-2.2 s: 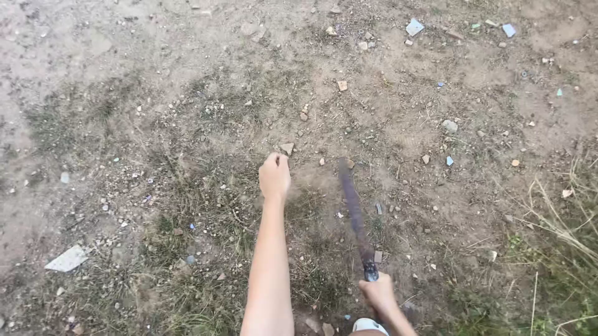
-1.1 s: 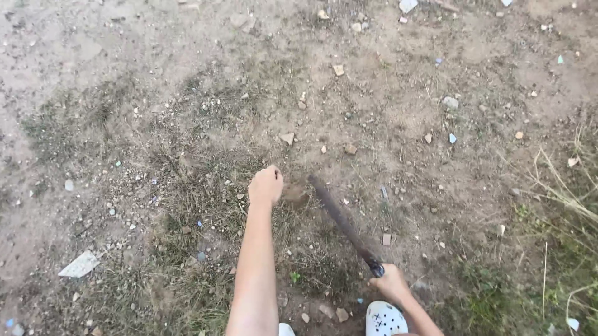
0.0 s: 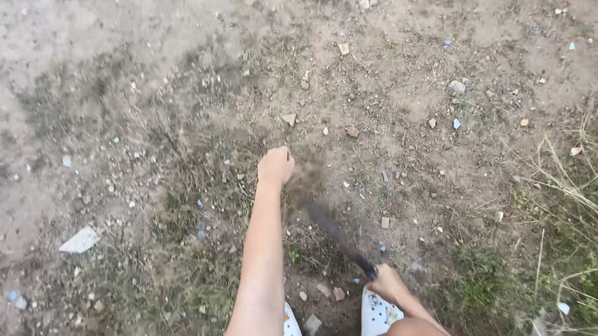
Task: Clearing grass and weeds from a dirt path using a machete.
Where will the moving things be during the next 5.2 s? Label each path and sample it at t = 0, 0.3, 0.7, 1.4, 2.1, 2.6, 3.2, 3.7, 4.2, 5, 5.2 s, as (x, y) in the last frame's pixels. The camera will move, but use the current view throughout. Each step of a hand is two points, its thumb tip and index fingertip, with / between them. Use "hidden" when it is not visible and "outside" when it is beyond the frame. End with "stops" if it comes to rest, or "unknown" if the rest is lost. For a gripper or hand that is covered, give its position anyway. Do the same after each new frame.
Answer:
long dark machete: (345, 245) (351, 235) (335, 242) (350, 219) (337, 223) (402, 226) (392, 244) (383, 246) (400, 236) (356, 260) (378, 238)
left hand: (290, 156)/(287, 157) (286, 159)/(284, 160) (283, 164)/(280, 164) (281, 225)/(279, 208) (283, 228)/(278, 218) (304, 193)/(301, 195) (329, 167)/(323, 184) (321, 187)/(314, 186) (326, 185)/(320, 188) (316, 186)/(311, 189) (312, 188)/(309, 187)
right hand: (368, 280)/(372, 276) (371, 275)/(377, 273) (360, 261)/(365, 258) (369, 262)/(374, 260) (361, 261)/(365, 258) (398, 270)/(405, 275) (404, 287)/(410, 284) (399, 287)/(405, 290) (397, 287)/(402, 290) (384, 298)/(387, 292) (394, 286)/(398, 286)

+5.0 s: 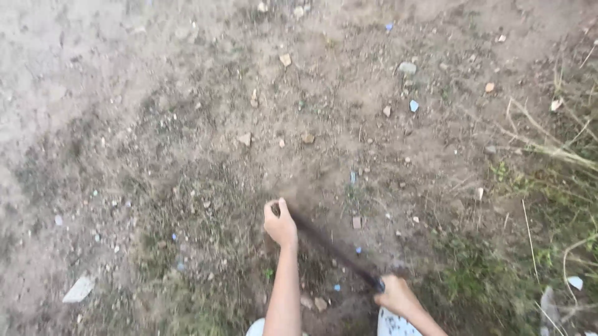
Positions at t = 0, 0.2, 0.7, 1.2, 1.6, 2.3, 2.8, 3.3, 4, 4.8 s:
long dark machete: (343, 259) (361, 232) (416, 241) (392, 242) (393, 244) (391, 248) (384, 239) (406, 233) (387, 234) (407, 238)
left hand: (280, 195)/(277, 199) (278, 198)/(276, 197) (297, 237)/(300, 227) (329, 194)/(327, 204) (320, 194)/(320, 198) (319, 196)/(316, 195) (317, 197)/(317, 197) (308, 198)/(308, 196) (311, 194)/(306, 193) (349, 189)/(345, 190)
right hand: (375, 292)/(378, 286) (382, 279)/(388, 278) (411, 295)/(416, 298) (412, 289)/(418, 291) (409, 289)/(415, 289) (411, 291)/(418, 294) (404, 297)/(411, 297) (407, 285)/(413, 288) (396, 288)/(402, 290) (411, 290)/(419, 294)

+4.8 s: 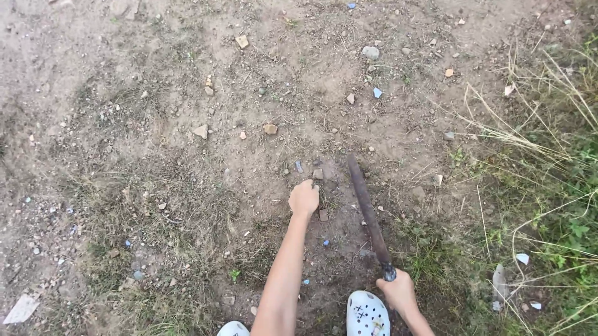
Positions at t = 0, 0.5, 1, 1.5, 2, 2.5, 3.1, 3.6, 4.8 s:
long dark machete: (375, 231) (365, 226) (356, 221) (300, 210) (345, 261) (310, 279) (308, 283) (320, 263) (299, 231)
left hand: (316, 186)/(312, 187) (315, 189)/(310, 189) (284, 182)/(280, 181) (243, 217)/(249, 216) (275, 240)/(285, 224) (275, 228)/(271, 229) (272, 228)/(271, 225) (276, 230)/(268, 230) (242, 213)/(238, 217)

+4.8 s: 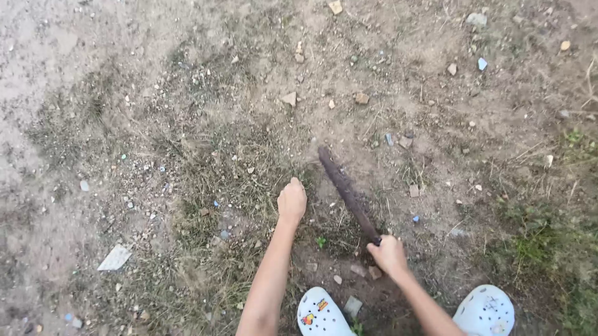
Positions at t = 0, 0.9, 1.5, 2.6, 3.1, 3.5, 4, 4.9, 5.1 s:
long dark machete: (357, 209) (352, 205) (351, 219) (332, 210) (340, 207) (343, 210) (321, 153) (306, 173) (302, 182)
left hand: (301, 186)/(297, 190) (298, 184)/(298, 189) (286, 190)/(287, 200) (285, 175)/(283, 177) (266, 174)/(270, 179) (224, 155)/(230, 158) (253, 146)/(250, 134) (241, 141)/(238, 143) (241, 139)/(238, 144)
right hand: (370, 247)/(377, 247) (369, 249)/(375, 248) (375, 253)/(383, 253) (354, 239)/(359, 242) (359, 241)/(366, 239) (356, 242)/(361, 245) (321, 189)/(330, 198) (320, 206)/(327, 206) (322, 205)/(329, 205)

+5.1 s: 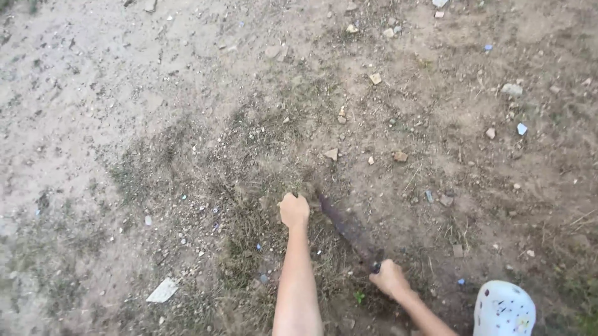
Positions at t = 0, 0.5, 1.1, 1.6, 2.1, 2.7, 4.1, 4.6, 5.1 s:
long dark machete: (353, 243) (364, 227) (352, 249) (353, 263) (368, 262) (343, 220) (361, 217) (357, 245) (353, 251)
left hand: (298, 198)/(294, 202) (283, 207)/(275, 205) (280, 202)/(274, 206) (284, 201)/(279, 208) (282, 208)/(275, 211) (280, 209)/(274, 213) (271, 214)/(266, 217) stops
right hand: (374, 270)/(381, 270) (376, 265)/(382, 265) (373, 278)/(380, 277) (373, 295)/(382, 297) (370, 304)/(377, 307) (364, 262)/(369, 262) (387, 254)/(393, 256) (382, 266)/(386, 266) (376, 278)/(382, 279)

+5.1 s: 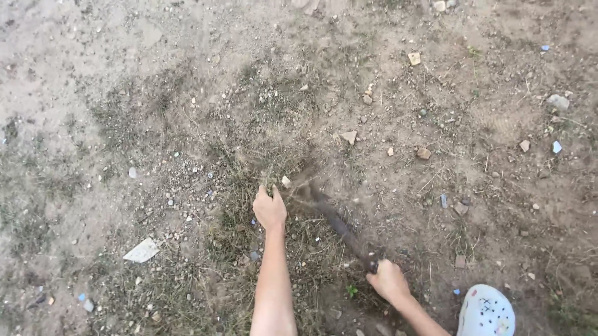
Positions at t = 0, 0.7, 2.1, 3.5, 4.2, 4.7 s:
long dark machete: (350, 239) (370, 232) (414, 221) (483, 320) (515, 304) (505, 312)
left hand: (275, 189)/(269, 191) (298, 213)/(300, 202) (329, 219)/(334, 215) (387, 320)/(385, 307) (403, 321)/(400, 306) (406, 317)/(396, 304)
right hand: (371, 270)/(376, 271) (383, 275)/(390, 281) (416, 250)/(424, 254) outside outside outside

